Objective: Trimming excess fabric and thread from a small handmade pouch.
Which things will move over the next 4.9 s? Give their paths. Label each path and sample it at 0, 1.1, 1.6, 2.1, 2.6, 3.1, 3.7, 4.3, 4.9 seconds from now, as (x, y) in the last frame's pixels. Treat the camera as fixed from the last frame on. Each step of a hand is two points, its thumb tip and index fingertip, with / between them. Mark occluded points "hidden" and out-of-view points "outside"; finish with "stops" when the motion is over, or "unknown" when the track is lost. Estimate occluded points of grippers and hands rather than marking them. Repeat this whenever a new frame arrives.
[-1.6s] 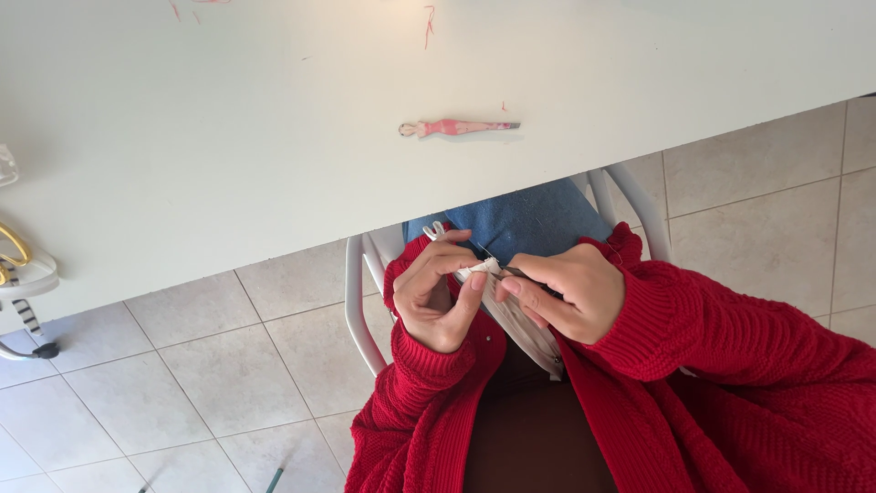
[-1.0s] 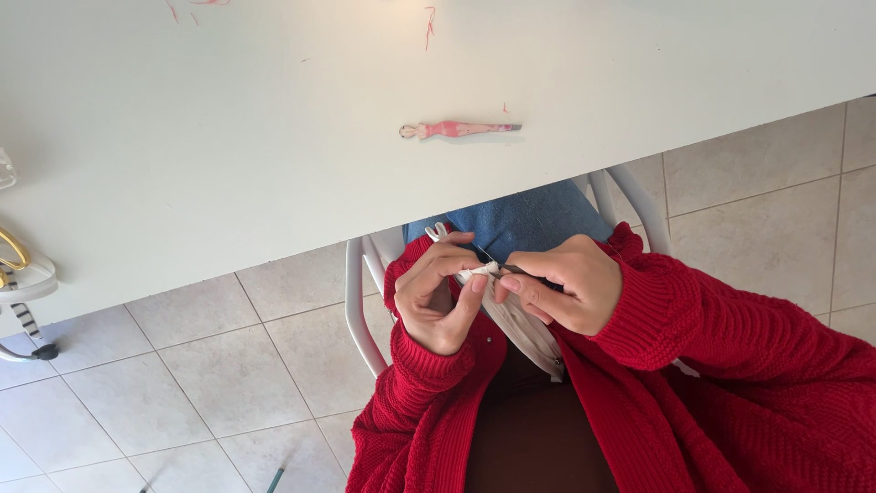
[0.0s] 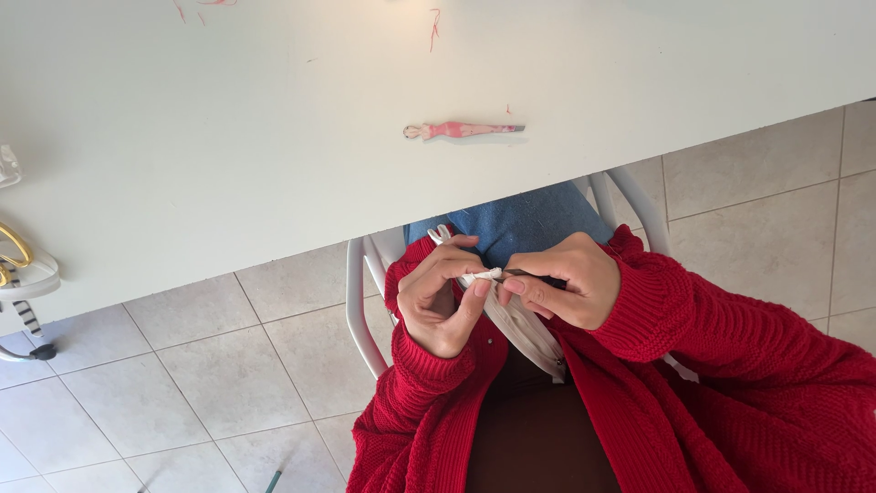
dark blue thread snips: (534, 278) (596, 258) (529, 287) (523, 282) (536, 278) (535, 274) (537, 276) stops
right hand: (511, 279)/(519, 310) (577, 266)/(572, 298) (507, 256)/(498, 265) (522, 276)/(520, 300) (520, 271)/(516, 299) (521, 270)/(512, 292) (520, 275)/(513, 293) (519, 275)/(523, 297) (525, 281)/(525, 304)

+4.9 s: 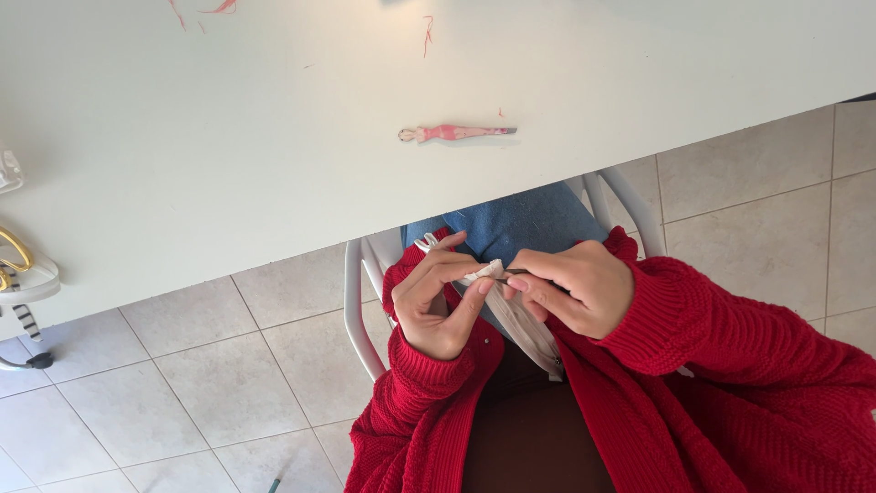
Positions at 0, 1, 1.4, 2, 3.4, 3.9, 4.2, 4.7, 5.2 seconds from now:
small denim pouch with white zipper: (511, 315) (486, 296) (483, 295) (477, 255) (485, 281) (498, 279) (486, 283) (485, 288) (482, 288)
dark blue thread snips: (531, 279) (525, 283) (517, 280) (490, 317) (506, 253) (595, 49) stops
left hand: (492, 276)/(487, 269) (455, 253)/(444, 242) (458, 255)/(441, 240) (436, 245)/(433, 231) (464, 255)/(473, 247) (471, 256)/(473, 244) (471, 259)/(472, 248) (469, 258)/(477, 249) (463, 270)/(467, 255)
right hand: (520, 279)/(521, 302) (489, 290)/(504, 293) (488, 287)/(502, 290) (463, 312)/(450, 295) (487, 221)/(492, 228) (582, 55)/(577, 7) (479, 241)/(473, 242) (459, 250)/(462, 251) (483, 252)/(485, 253)

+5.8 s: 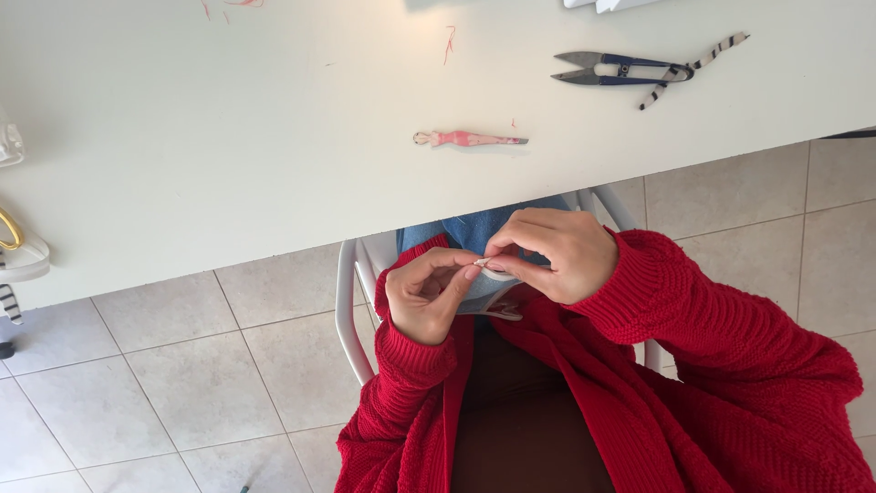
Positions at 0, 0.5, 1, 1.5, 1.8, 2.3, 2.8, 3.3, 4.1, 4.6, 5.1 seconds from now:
small denim pouch with white zipper: (495, 285) (511, 283) (511, 280) (496, 283) (495, 285) (494, 286) (494, 287) (494, 286) (502, 289) (501, 288) (515, 277)
dark blue thread snips: (620, 70) (620, 70) (612, 145) (528, 279) (530, 273) (528, 270) (527, 265) (528, 263) (545, 278) (535, 264) (619, 131)
right hand: (493, 255)/(493, 256) (580, 125)/(579, 116) (620, 118)/(616, 136) (501, 282)/(503, 294) (503, 276)/(507, 291) (504, 272)/(506, 290) (506, 274)/(503, 292) (509, 272)/(502, 287) (509, 261)/(505, 266) (498, 259)/(501, 259) (584, 107)/(565, 85)

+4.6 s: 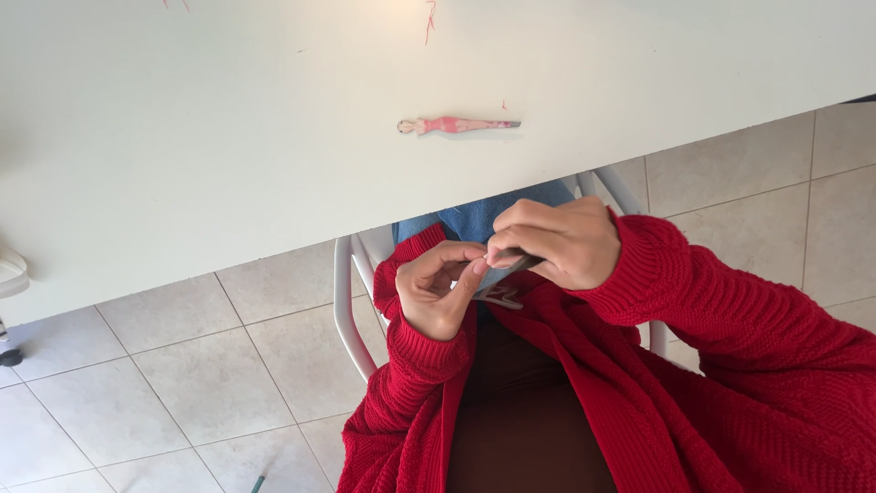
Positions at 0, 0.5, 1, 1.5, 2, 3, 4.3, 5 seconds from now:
small denim pouch with white zipper: (498, 279) (512, 268) (508, 271) (501, 269) (490, 274) stops
dark blue thread snips: (528, 260) (613, 109) (645, 40) (669, 28) stops
pink lady-shaped tweezers: (458, 125) (458, 125) (458, 125) (503, 150) (556, 276) (565, 260) (547, 271) (556, 257)
right hand: (492, 253)/(495, 252) (579, 82)/(556, 60) (621, 41)/(625, 9) (505, 134)/(507, 132) (505, 264)/(509, 268) (522, 248)/(536, 257) (505, 252)/(513, 257) (511, 249)/(525, 252)

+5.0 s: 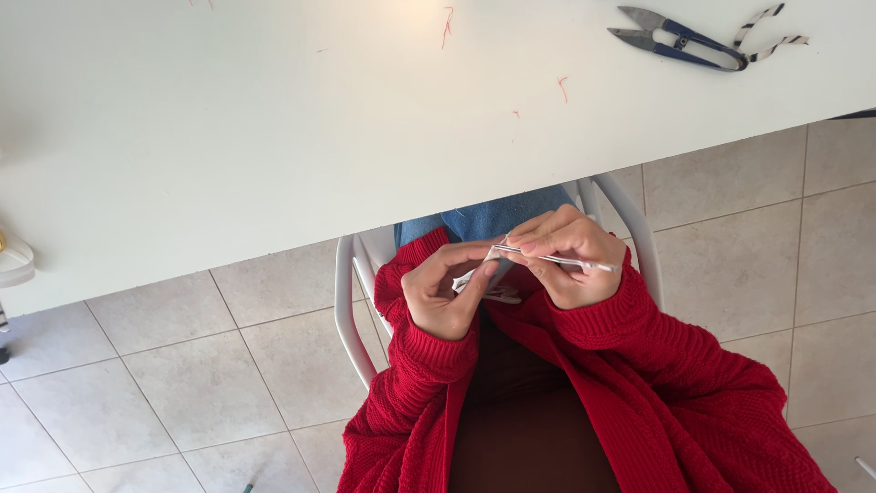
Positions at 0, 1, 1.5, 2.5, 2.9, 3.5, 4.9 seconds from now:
small denim pouch with white zipper: (495, 274) (455, 274) (476, 260) stops
pink lady-shaped tweezers: (558, 260) (583, 281) (585, 274) (543, 287) (545, 285) (537, 298) (546, 276)
left hand: (499, 264)/(490, 251) (489, 292)/(502, 296) (476, 262)/(469, 256) (480, 264)/(476, 259) (478, 262)/(474, 257) (489, 268)/(479, 260) (477, 264)/(474, 262)
right hand: (516, 251)/(530, 254) (537, 283)/(545, 279) (532, 275)/(546, 270) (497, 263)/(502, 271) (502, 257)/(504, 262) (505, 272)/(496, 278) (499, 265)/(510, 263)

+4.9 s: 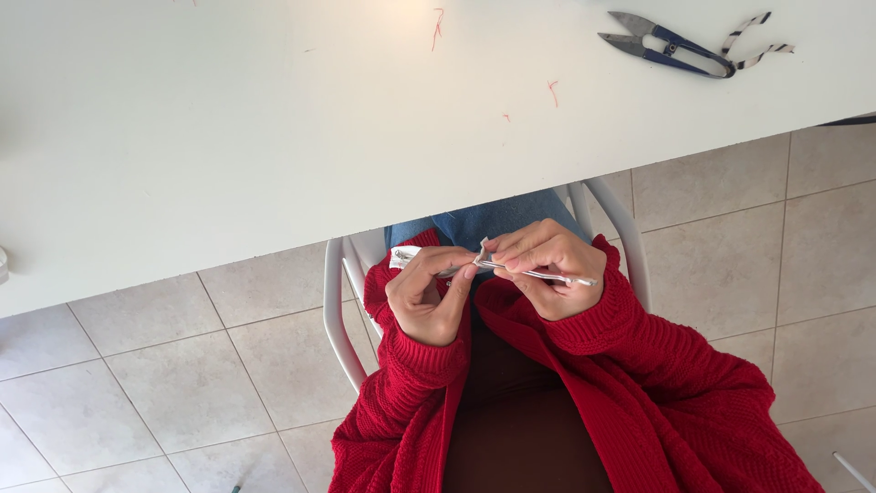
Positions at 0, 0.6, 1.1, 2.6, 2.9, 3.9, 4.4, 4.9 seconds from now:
small denim pouch with white zipper: (478, 263) (465, 260) (476, 261) (498, 259) (493, 265) (488, 273) stops
dark blue thread snips: (668, 47) (668, 47) (668, 47) (665, 61) (662, 110) (516, 259) stops
pink lady-shaped tweezers: (542, 275) (525, 294) (560, 253) (588, 113) stops
left hand: (474, 263)/(471, 261) (469, 267)/(464, 255) (456, 263)/(457, 256) (478, 248)/(476, 242) (478, 253)/(475, 246) (483, 267)/(479, 258) stops
right hand: (496, 264)/(507, 262) (526, 297)/(482, 284) (513, 248)/(526, 243) (647, 68)/(667, 28) (681, 129)/(662, 138) (508, 266)/(521, 260) stops

